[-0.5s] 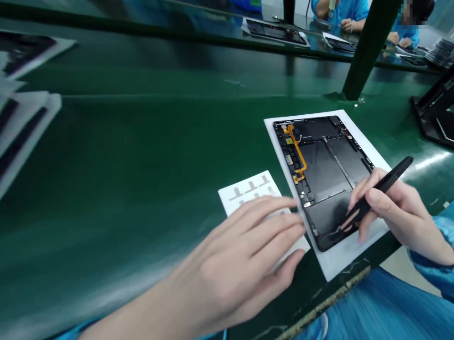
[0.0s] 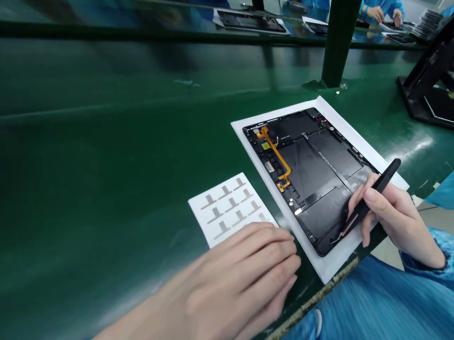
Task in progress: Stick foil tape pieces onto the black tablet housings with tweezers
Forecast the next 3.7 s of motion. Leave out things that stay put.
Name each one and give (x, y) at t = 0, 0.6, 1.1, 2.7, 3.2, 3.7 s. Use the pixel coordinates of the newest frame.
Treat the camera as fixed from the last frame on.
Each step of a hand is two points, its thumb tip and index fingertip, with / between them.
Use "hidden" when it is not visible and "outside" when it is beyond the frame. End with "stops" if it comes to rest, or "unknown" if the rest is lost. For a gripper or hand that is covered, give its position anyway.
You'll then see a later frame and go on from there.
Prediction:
black tweezers: (370, 198) (378, 233) (381, 238) (371, 229) (368, 227) (368, 226)
T-shaped foil tape piece: (335, 240) (313, 245) (315, 243) (312, 237) (312, 240) (318, 242)
left hand: (297, 267)/(305, 266) (299, 266)/(314, 259) (299, 267)/(314, 263) unknown
right hand: (363, 191)/(360, 211) (345, 221)/(357, 246) (346, 222)/(362, 251) (331, 232)/(340, 245) (333, 226)/(344, 242) (335, 220)/(351, 248)

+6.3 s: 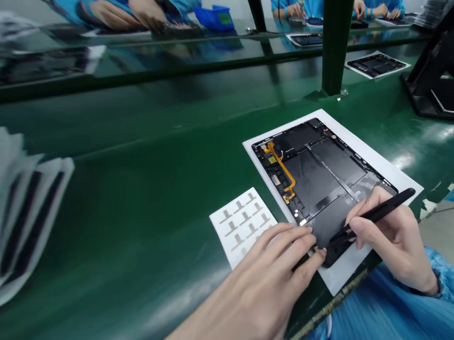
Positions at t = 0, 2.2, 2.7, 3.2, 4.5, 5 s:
black tweezers: (372, 216) hidden (239, 137) (227, 149) hidden hidden
black tablet housing on white liner: (323, 184) (173, 96) (140, 92) (43, 113) stops
black tablet housing on white liner: (377, 64) (377, 64) (377, 64) (377, 64) (335, 72) (289, 62)
left hand: (281, 272)/(326, 263) (145, 118)/(118, 104) (156, 119)/(132, 100) (206, 132)/(203, 124) (204, 131)/(201, 124) (204, 129)/(200, 121)

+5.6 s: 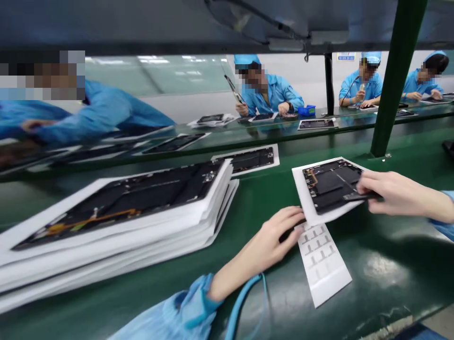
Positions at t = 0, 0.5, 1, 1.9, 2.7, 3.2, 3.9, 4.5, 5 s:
black tweezers: (358, 196) (431, 229) (332, 230) (328, 227) (424, 264) (422, 273) (422, 278) (412, 264) (412, 265)
black tablet housing on white liner: (335, 186) (369, 227) (364, 220) stops
T-shaped foil tape piece: hidden hidden (317, 259) (317, 259) (369, 271) (365, 275) stops
left hand: (301, 227)/(307, 217) (326, 269)/(331, 239) (334, 294)/(328, 232) (338, 294)/(331, 232) (349, 307)/(359, 304) (359, 298)/(364, 302) (353, 284)/(368, 292) (354, 321)/(366, 304) (355, 308)/(372, 296)
right hand: (372, 198)/(364, 200) (400, 233)/(399, 255) (312, 246)/(324, 247) (315, 241)/(324, 246) (386, 256)/(402, 274) (384, 265)/(398, 288) (384, 268)/(400, 291) (372, 263)/(387, 281) (373, 264)/(387, 281)

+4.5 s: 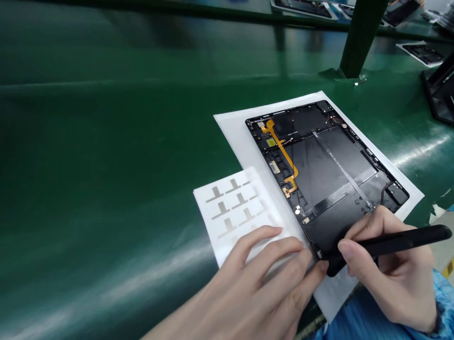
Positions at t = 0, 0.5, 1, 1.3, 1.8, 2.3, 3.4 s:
black tweezers: (390, 244) (391, 246) (388, 243) (390, 247) (402, 275) (389, 242) (396, 228)
left hand: (305, 308)/(320, 276) (307, 302)/(328, 271) (279, 276)/(322, 260) (278, 274)/(324, 257) (296, 292)/(322, 273) (300, 301)/(320, 277) (316, 289)/(329, 269)
right hand: (335, 244)/(355, 269) (337, 244)/(356, 270) (339, 239)/(362, 270) (338, 246)/(361, 276) (339, 269)/(357, 288) (341, 264)/(358, 259) (356, 235)/(372, 247)

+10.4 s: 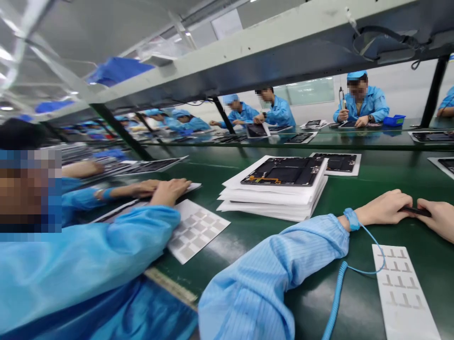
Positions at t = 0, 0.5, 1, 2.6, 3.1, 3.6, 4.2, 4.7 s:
black tweezers: (416, 212) (415, 186) hidden hidden hidden outside (418, 263) (413, 261)
black tablet housing on white liner: (445, 166) (445, 166) outside hidden hidden outside stops
left hand: (413, 217)/(410, 211) (402, 211)/(396, 209) (399, 287)/(402, 275) (405, 307)/(412, 271) (391, 284)/(413, 256) (411, 325)/(416, 254) outside/(422, 260) outside/(417, 271)
right hand: (413, 212)/(418, 216) (412, 188)/(418, 186) (424, 172)/(430, 167) unknown

